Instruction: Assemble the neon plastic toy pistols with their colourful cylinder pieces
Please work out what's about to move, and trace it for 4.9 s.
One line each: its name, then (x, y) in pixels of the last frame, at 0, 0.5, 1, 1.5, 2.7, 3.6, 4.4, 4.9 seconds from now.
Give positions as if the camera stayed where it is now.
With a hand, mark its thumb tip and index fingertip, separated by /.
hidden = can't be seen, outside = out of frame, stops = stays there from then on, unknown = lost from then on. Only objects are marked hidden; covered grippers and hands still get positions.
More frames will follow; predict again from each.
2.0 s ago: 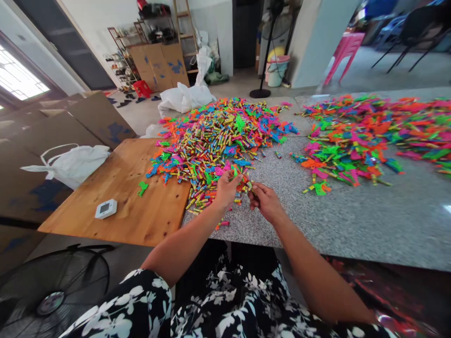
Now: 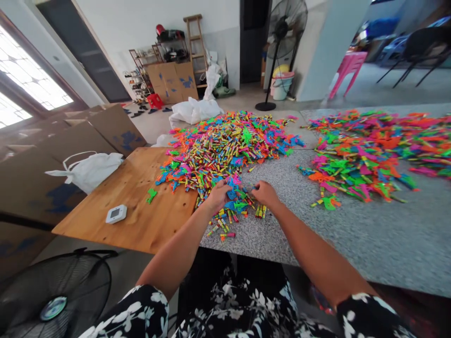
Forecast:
blue toy pistol: hidden (233, 186) (234, 188) (244, 189) (306, 174) hidden hidden hidden
colourful cylinder piece: (255, 187) (248, 190) (264, 187) (255, 196) (306, 186) hidden hidden hidden
pink toy pistol: hidden hidden hidden (230, 183) (235, 180) (236, 176) (245, 180) (249, 179)
left hand: (236, 186)/(232, 184) (241, 188)/(239, 187) (245, 191)/(237, 189) (254, 196)/(248, 196) (240, 182)/(240, 179) (238, 172)/(234, 181) (243, 175)/(253, 188) (251, 181)/(252, 191)
right hand: (253, 191)/(253, 190) (247, 195)/(246, 188) (262, 192)/(266, 193) (258, 193)/(262, 194) (307, 183)/(305, 186) (249, 192)/(251, 189) (246, 192)/(246, 192) (254, 189)/(254, 187)

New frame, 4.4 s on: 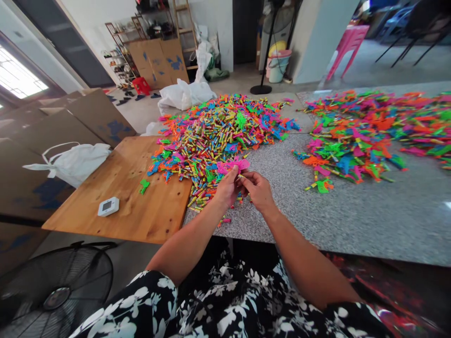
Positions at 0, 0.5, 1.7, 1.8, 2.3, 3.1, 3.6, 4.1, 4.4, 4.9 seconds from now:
pink toy pistol: (239, 165) (243, 165) (342, 170) (342, 170) (342, 170) (342, 170) (342, 170) (342, 170) hidden hidden
pink toy pistol: (223, 169) (223, 169) (234, 169) (242, 175) (245, 187) (243, 194) (246, 199) hidden hidden hidden
yellow cylinder piece: hidden hidden (256, 178) (257, 175) (250, 178) (251, 183) (256, 192) hidden hidden hidden
yellow cylinder piece: hidden hidden hidden hidden hidden hidden hidden (256, 201) (255, 193) (247, 178)
left hand: (237, 161)/(247, 174) (246, 167)/(247, 177) (235, 176)/(235, 173) (240, 180)/(239, 182) (247, 186)/(239, 192) (249, 190)/(238, 195) (254, 196)/(244, 200) (236, 189)/(232, 178) (234, 183)/(228, 181) (242, 185)/(243, 186)
right hand: (240, 178)/(241, 178) (248, 174)/(248, 173) (259, 175)/(261, 177) (260, 175)/(262, 173) (256, 180)/(250, 177) (255, 185)/(250, 181) (260, 195)/(253, 192) (257, 203)/(259, 203) (253, 195)/(255, 197) (247, 179)/(245, 178)

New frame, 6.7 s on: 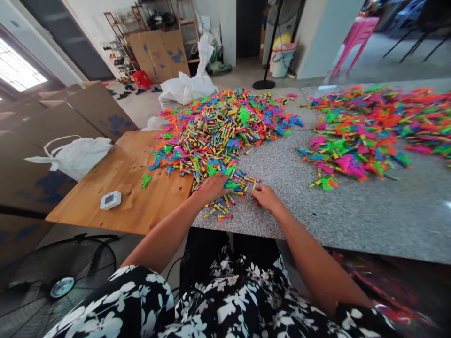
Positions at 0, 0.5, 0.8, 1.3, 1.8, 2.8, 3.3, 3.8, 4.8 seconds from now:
blue toy pistol: (231, 185) (232, 186) (231, 179) (237, 174) (239, 173) hidden hidden hidden hidden
colourful cylinder piece: (254, 188) (251, 188) (250, 189) (247, 179) (249, 178) hidden hidden hidden hidden
blue toy pistol: hidden hidden hidden (248, 208) (248, 208) (249, 202) (234, 184) (240, 176) (244, 173)
colourful cylinder piece: hidden hidden hidden hidden hidden (256, 176) (260, 175) (240, 184) (248, 179)
left hand: (230, 192)/(230, 179) (233, 191)/(234, 182) (233, 183)/(230, 180) (240, 174)/(234, 175) (241, 173)/(235, 175) (251, 207)/(246, 202) (236, 176)/(233, 178) (237, 168)/(233, 176) (240, 172)/(238, 178)
right hand: (251, 194)/(252, 197) (248, 191)/(248, 191) (249, 190)/(251, 187) (246, 182)/(246, 180) (251, 181)/(249, 179) (258, 176)/(256, 176) (253, 177)/(255, 181) (241, 185)/(242, 185) (254, 177)/(254, 178)

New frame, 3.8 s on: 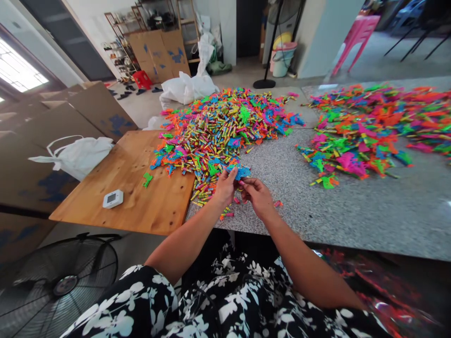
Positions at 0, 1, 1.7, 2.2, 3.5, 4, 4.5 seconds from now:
blue toy pistol: (242, 174) (245, 171) (310, 161) stops
green toy pistol: hidden hidden hidden (229, 161) (241, 171) hidden hidden
colourful cylinder piece: hidden hidden (247, 181) (244, 171) (251, 172) hidden hidden
left hand: (238, 166)/(235, 174) (241, 170)/(239, 177) (230, 176)/(228, 169) (233, 168)/(229, 169) (243, 174)/(241, 183) (220, 166)/(215, 161) (226, 165)/(220, 169)
right hand: (242, 183)/(244, 183) (256, 176)/(256, 176) (248, 182)/(248, 182) (244, 175)/(245, 174) (253, 172)/(253, 172) (250, 173)/(247, 171) (241, 165)/(243, 164)

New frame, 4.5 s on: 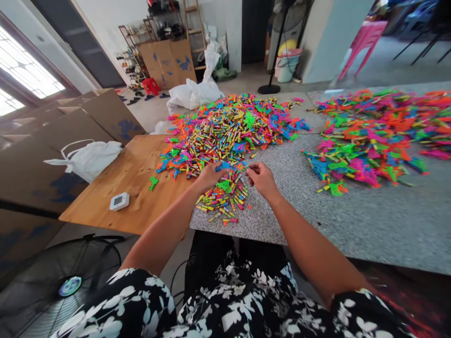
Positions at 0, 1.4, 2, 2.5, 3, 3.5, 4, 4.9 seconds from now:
blue toy pistol: (223, 167) (235, 184) hidden hidden hidden hidden hidden hidden
colourful cylinder piece: (246, 168) (241, 176) hidden hidden hidden hidden hidden hidden
green toy pistol: hidden hidden (224, 187) (223, 187) (223, 184) (229, 183) (232, 185) (318, 155)
left hand: (231, 170)/(224, 174) (238, 194)/(231, 195) (218, 179)/(216, 177) (226, 193)/(224, 180) (224, 188)/(228, 178) (230, 187)/(237, 179) (232, 189)/(240, 182) (221, 169)/(225, 162)
right hand: (246, 170)/(247, 169) (238, 176)/(243, 184) (293, 165)/(289, 169) (237, 183)/(239, 186) (239, 183)/(239, 181) (239, 185)/(237, 182) (243, 187)/(240, 185) (309, 167)/(306, 168)

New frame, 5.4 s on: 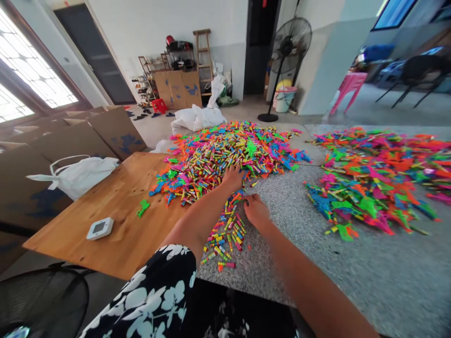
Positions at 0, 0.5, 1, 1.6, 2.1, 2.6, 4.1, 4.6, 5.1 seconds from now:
handful of toy pistols and cylinders: (235, 178) (227, 199) (231, 242) stops
green toy pistol: hidden hidden (223, 205) (224, 211) (235, 215) (242, 222) hidden hidden hidden
blue toy pistol: hidden hidden hidden hidden hidden hidden (226, 206) (234, 208) (239, 210)
left hand: (240, 184)/(245, 174) (232, 183)/(234, 182) (221, 201)/(222, 199) (232, 211)/(227, 209) (237, 213)/(231, 210) (243, 212)/(239, 215) (223, 209)/(219, 207) (231, 209)/(228, 209) (238, 212)/(233, 211)
right hand: (246, 203)/(245, 200) (256, 220)/(255, 220) (243, 218)/(244, 222) (244, 220)/(248, 220) (245, 222)/(243, 217) (252, 226)/(251, 222) (233, 218)/(235, 218) (236, 222)/(234, 217) (246, 217)/(244, 215)

